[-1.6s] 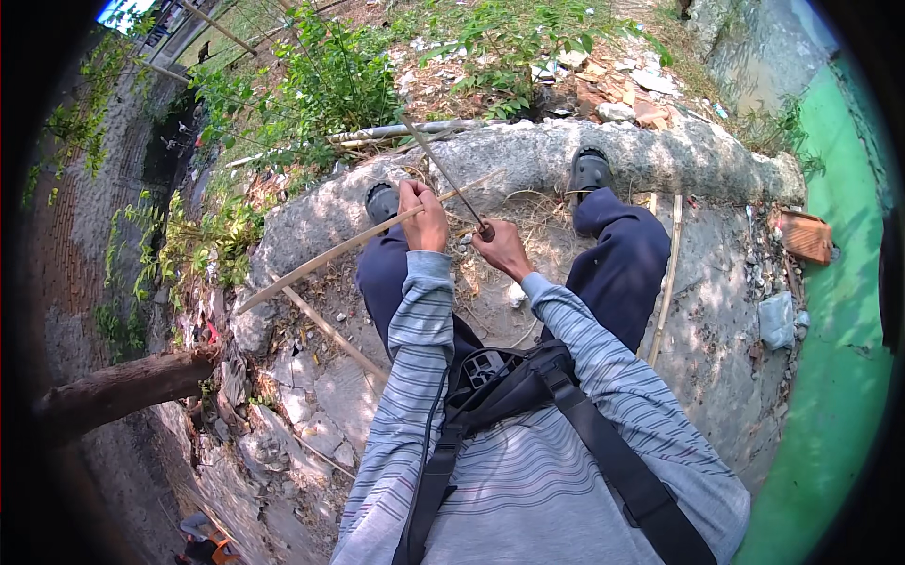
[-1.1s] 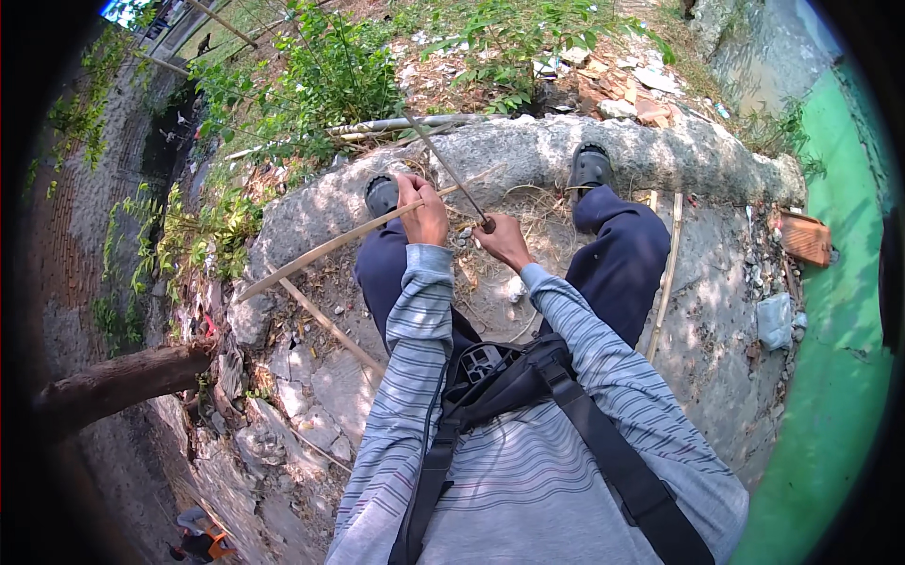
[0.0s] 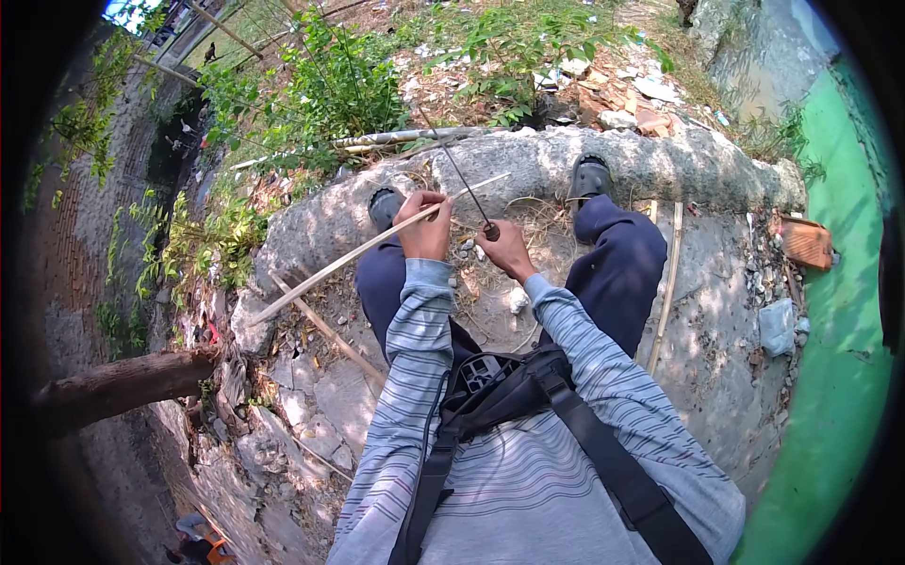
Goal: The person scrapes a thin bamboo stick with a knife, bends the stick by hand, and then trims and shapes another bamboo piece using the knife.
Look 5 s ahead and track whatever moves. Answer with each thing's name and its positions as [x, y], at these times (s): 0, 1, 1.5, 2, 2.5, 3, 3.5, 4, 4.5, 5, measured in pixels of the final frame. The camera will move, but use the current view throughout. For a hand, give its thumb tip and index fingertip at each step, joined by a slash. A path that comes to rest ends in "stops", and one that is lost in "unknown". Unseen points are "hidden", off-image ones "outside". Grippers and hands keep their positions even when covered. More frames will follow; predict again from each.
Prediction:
thin whittled bamboo stick: [382, 236] [389, 251] [375, 235] [376, 242] [378, 251] [379, 254] [377, 250] [382, 256] stops
left hand: [446, 200]/[440, 199] [451, 207]/[446, 206] [428, 182]/[439, 202] [414, 187]/[435, 218] [415, 195]/[431, 224] [414, 198]/[431, 226] [411, 197]/[429, 224] [422, 194]/[436, 223] [422, 194]/[437, 223] [426, 190]/[441, 217]
right hand: [479, 234]/[487, 236] [474, 243]/[481, 245] [482, 241]/[489, 245] [470, 244]/[477, 248] stops

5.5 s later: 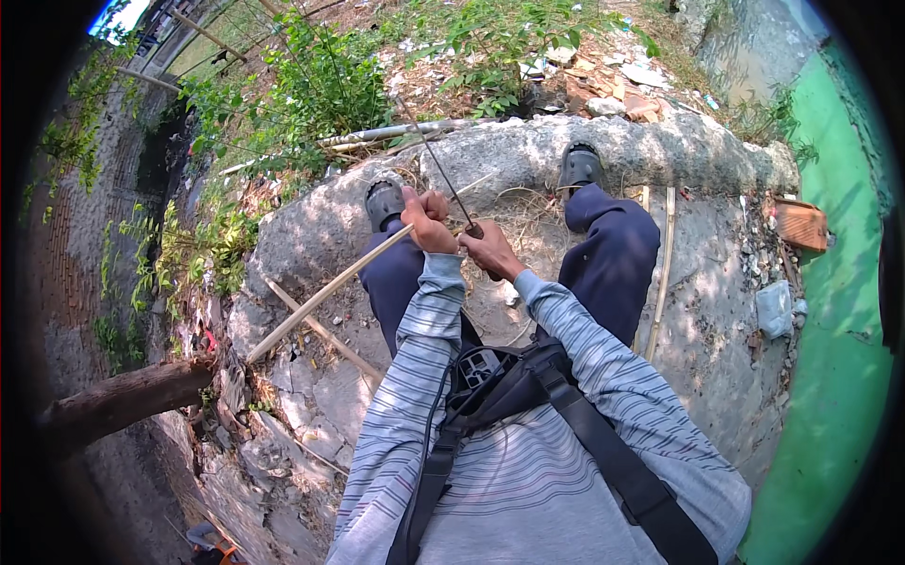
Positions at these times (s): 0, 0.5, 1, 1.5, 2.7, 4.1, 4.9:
long knife with dark handle: [444, 177] [444, 179] [451, 177] [462, 184] [482, 195] [437, 189] [435, 187]
left hand: [400, 189]/[425, 221] [406, 189]/[424, 223] [418, 187]/[428, 221] [421, 189]/[430, 222] [426, 187]/[434, 220] [387, 195]/[411, 222] [385, 200]/[408, 222]
right hand: [461, 240]/[472, 246] [461, 239]/[471, 246] [462, 234]/[472, 241] [466, 234]/[475, 239] [483, 237]/[490, 245] [457, 244]/[463, 247] [460, 244]/[466, 249]

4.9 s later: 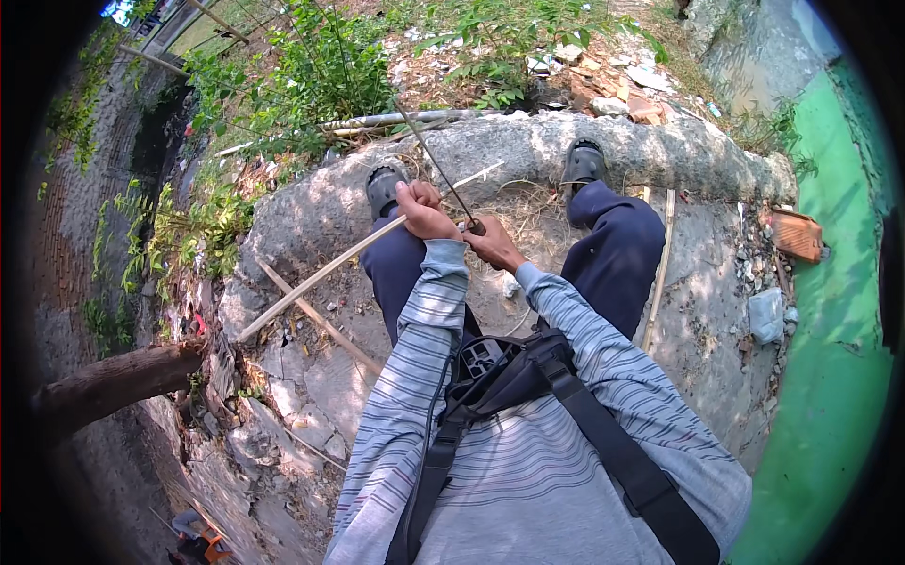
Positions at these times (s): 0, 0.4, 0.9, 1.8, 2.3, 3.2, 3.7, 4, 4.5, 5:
long knife with dark handle: [443, 175] [445, 178] [455, 178] [457, 185] [467, 185] [484, 188] [512, 208] [500, 203] [501, 211] [496, 209]
left hand: [395, 184]/[417, 209] [397, 182]/[418, 207] [402, 184]/[421, 210] [404, 181]/[423, 208] [410, 179]/[425, 208] [413, 178]/[425, 207] [428, 173]/[440, 205] [403, 178]/[422, 205] stops
right hand: [465, 234]/[471, 239] [467, 235]/[476, 241] [473, 234]/[483, 239] [479, 237]/[488, 241] [487, 235]/[495, 239] [494, 235]/[500, 239] [513, 241]/[517, 248] [498, 232]/[504, 238] [496, 238]/[503, 244] [493, 236]/[498, 244]

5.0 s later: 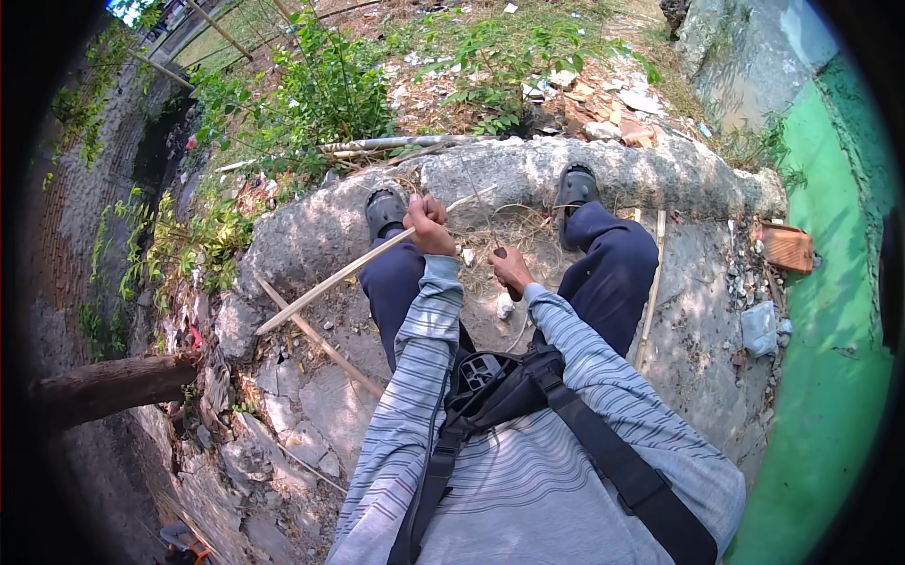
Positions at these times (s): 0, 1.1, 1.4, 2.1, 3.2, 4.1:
long knife with dark handle: [492, 229] [497, 228] [484, 212] [485, 218] [489, 208] [492, 216]
thin whittled bamboo stick: [376, 251] [374, 234] [363, 135] [361, 140] [353, 141] [361, 147]
left hand: [409, 194]/[425, 223] [410, 179]/[427, 207] [393, 118]/[415, 148] [390, 121]/[407, 152] [413, 123]/[418, 154] [424, 130]/[425, 160]

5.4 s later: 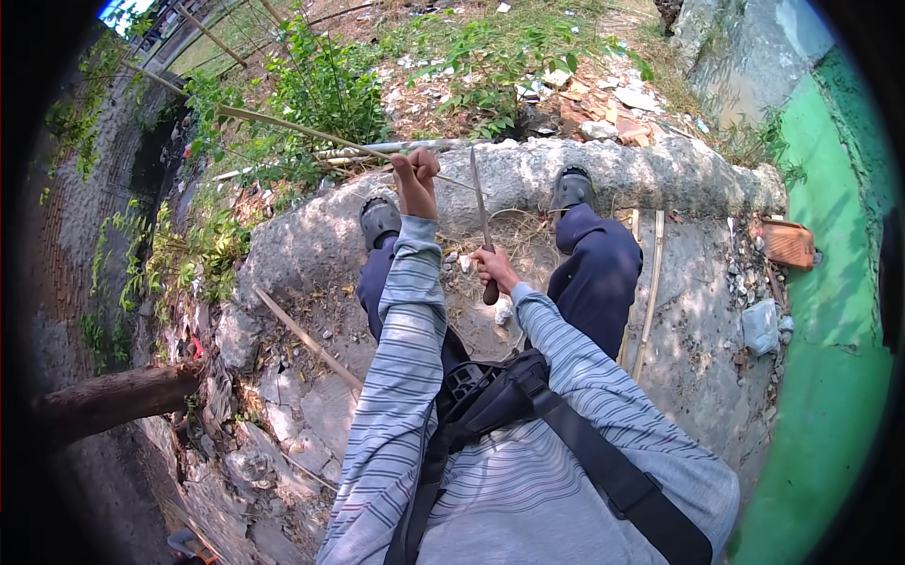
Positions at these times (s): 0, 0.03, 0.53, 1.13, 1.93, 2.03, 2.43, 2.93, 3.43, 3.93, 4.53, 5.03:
long knife with dark handle: [482, 216] [480, 213] [482, 218] [481, 216] [484, 217] [474, 211] [500, 238] [494, 270] [494, 283] [478, 279] [478, 282] [491, 267]
thin whittled bamboo stick: [353, 145] [353, 144] [349, 141] [345, 142] [345, 142] [349, 144] [307, 164] [271, 330] [300, 486] hidden hidden hidden
left hand: [386, 158]/[418, 174] [386, 159]/[417, 175] [381, 154]/[413, 172] [374, 157]/[410, 171] [377, 156]/[412, 171] [376, 158]/[411, 174] [325, 170]/[370, 177] [249, 461]/[252, 441] [354, 552]/[344, 541] [345, 461]/[351, 451] [313, 287]/[315, 277] [484, 296]/[491, 251]
right hand: [473, 255]/[480, 258] [472, 254]/[479, 257] [477, 259]/[484, 260] [475, 257]/[484, 259] [480, 260]/[486, 261] [469, 255]/[476, 255] [497, 269]/[501, 273] [510, 290]/[517, 288] [508, 308]/[517, 304] [502, 310]/[505, 305] [494, 320]/[491, 309] [495, 265]/[487, 252]

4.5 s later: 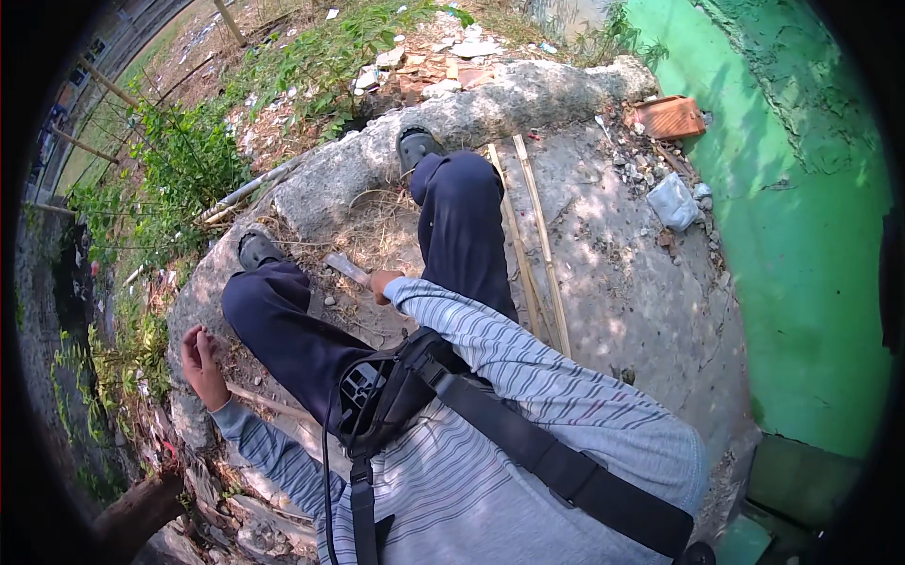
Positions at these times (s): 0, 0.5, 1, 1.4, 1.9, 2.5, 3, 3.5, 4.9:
long knife with dark handle: [356, 274] [333, 251] [374, 274] [382, 271] [376, 265] [371, 266] [368, 276] [360, 273] hidden
wide flat bamboo strip: [546, 243] [546, 243] [546, 243] [546, 243] [546, 243] [552, 251] [560, 240] [455, 142] [292, 235]
left hand: [198, 335]/[198, 326] [320, 277]/[302, 233] [377, 305]/[377, 261] [390, 305]/[386, 266] [361, 284]/[360, 260] [347, 281]/[344, 260] [351, 288]/[340, 272] [354, 278]/[345, 264] [360, 267]/[348, 235]
right hand: [385, 303]/[380, 294] [334, 247]/[325, 239] [368, 270]/[375, 260] [367, 282]/[375, 266] [585, 243]/[585, 242] [557, 353]/[561, 352] [583, 348]/[580, 354] [572, 213]/[563, 215] [360, 263]/[370, 268]

